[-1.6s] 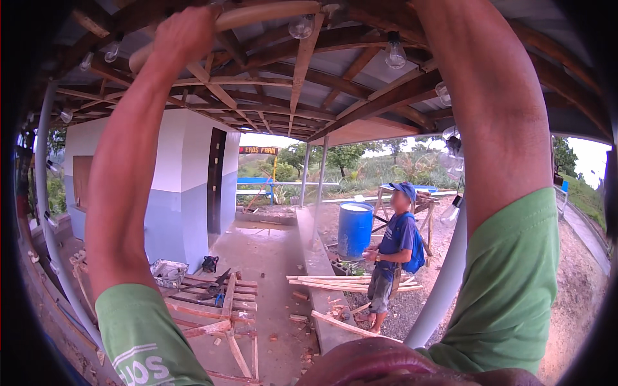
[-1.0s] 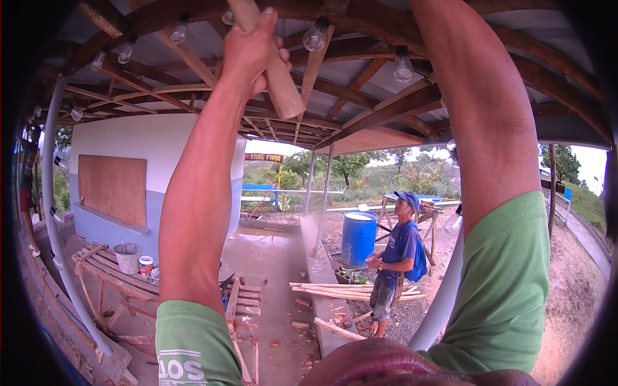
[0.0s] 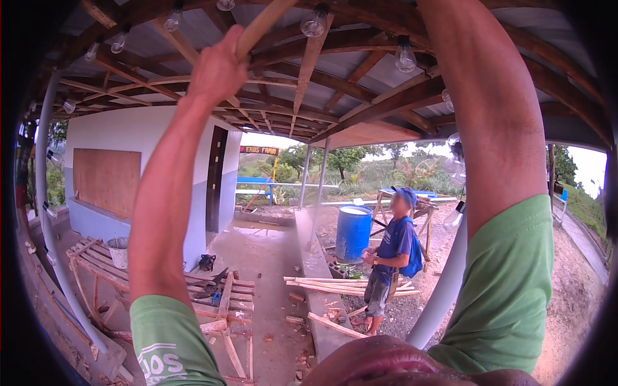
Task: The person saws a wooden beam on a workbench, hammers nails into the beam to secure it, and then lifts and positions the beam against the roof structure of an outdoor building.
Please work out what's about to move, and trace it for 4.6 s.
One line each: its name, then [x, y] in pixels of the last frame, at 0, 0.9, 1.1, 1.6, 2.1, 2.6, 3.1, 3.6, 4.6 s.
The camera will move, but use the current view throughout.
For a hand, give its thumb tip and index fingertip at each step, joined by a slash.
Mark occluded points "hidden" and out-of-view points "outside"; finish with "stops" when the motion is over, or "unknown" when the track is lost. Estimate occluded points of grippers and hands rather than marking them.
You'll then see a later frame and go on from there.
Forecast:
claw hammer with wooden handle: [247, 41] [259, 14] [178, 4] [264, 11] [244, 5] [251, 11] [239, 65] [253, 9] [261, 33]
left hand: [247, 52]/[243, 33] [230, 8]/[232, 3] outside [236, 4]/outside [231, 2]/outside [214, 15]/[232, 2] [255, 89]/[239, 85] [236, 16]/[247, 2] [279, 16]/[273, 29]

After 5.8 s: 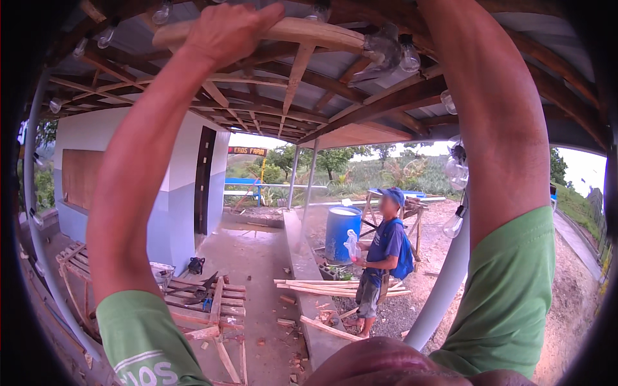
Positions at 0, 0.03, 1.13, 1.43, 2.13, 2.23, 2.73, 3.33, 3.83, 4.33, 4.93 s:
claw hammer with wooden handle: [280, 29] [280, 27] [264, 13] [257, 10] [214, 63] [227, 52] [254, 26] [240, 30] [269, 27] [246, 55] outside
left hand: [251, 30]/[267, 12] [246, 22]/[260, 6] [244, 10]/outside [241, 4]/outside [243, 66]/[227, 63] [250, 50]/[237, 56] [276, 5]/outside outside outside [236, 73]/[234, 50] outside
right hand: outside outside outside outside outside outside outside outside outside outside [472, 98]/[484, 83]

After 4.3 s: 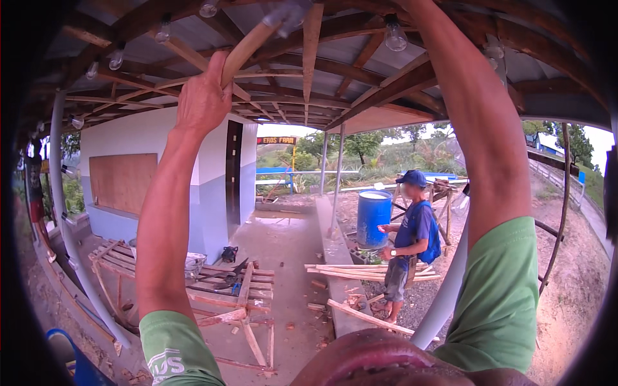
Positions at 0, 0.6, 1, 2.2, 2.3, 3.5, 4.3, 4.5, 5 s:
claw hammer with wooden handle: [237, 60] outside outside outside outside outside outside outside outside
left hand: [231, 77]/[226, 58] outside outside [228, 1]/outside outside outside outside outside outside
right hand: outside [471, 70]/[482, 53] [492, 92]/[504, 79] [493, 105]/[506, 96] [489, 109]/[503, 99] [475, 152]/[489, 143] [500, 162]/[508, 161] [503, 162]/[511, 163] [494, 171]/[479, 170]

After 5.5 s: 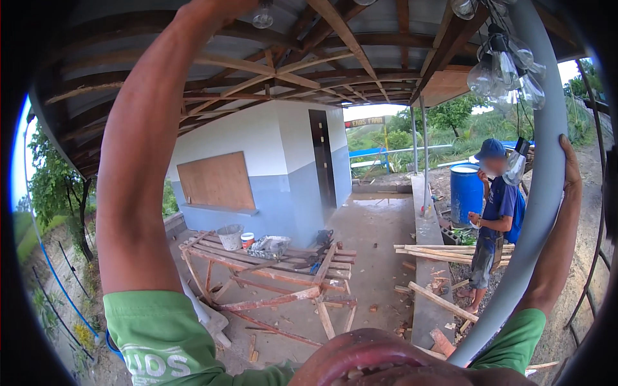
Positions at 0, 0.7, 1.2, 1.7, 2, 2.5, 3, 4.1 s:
claw hammer with wooden handle: [215, 23] [212, 22] [218, 55] [225, 42] [222, 51] [210, 39] [226, 34] [104, 14]
left hand: outside outside [231, 52]/[217, 56] [203, 18]/[207, 23] [208, 17]/[212, 22] [205, 11]/[209, 17] [216, 11]/[219, 15] unknown
right hand: [561, 132]/[544, 134] [563, 132]/[548, 136] [563, 134]/[547, 140] [568, 132]/[553, 138] [574, 137]/[558, 143] [569, 134]/[554, 140] [568, 132]/[552, 139] [557, 128]/[545, 133]

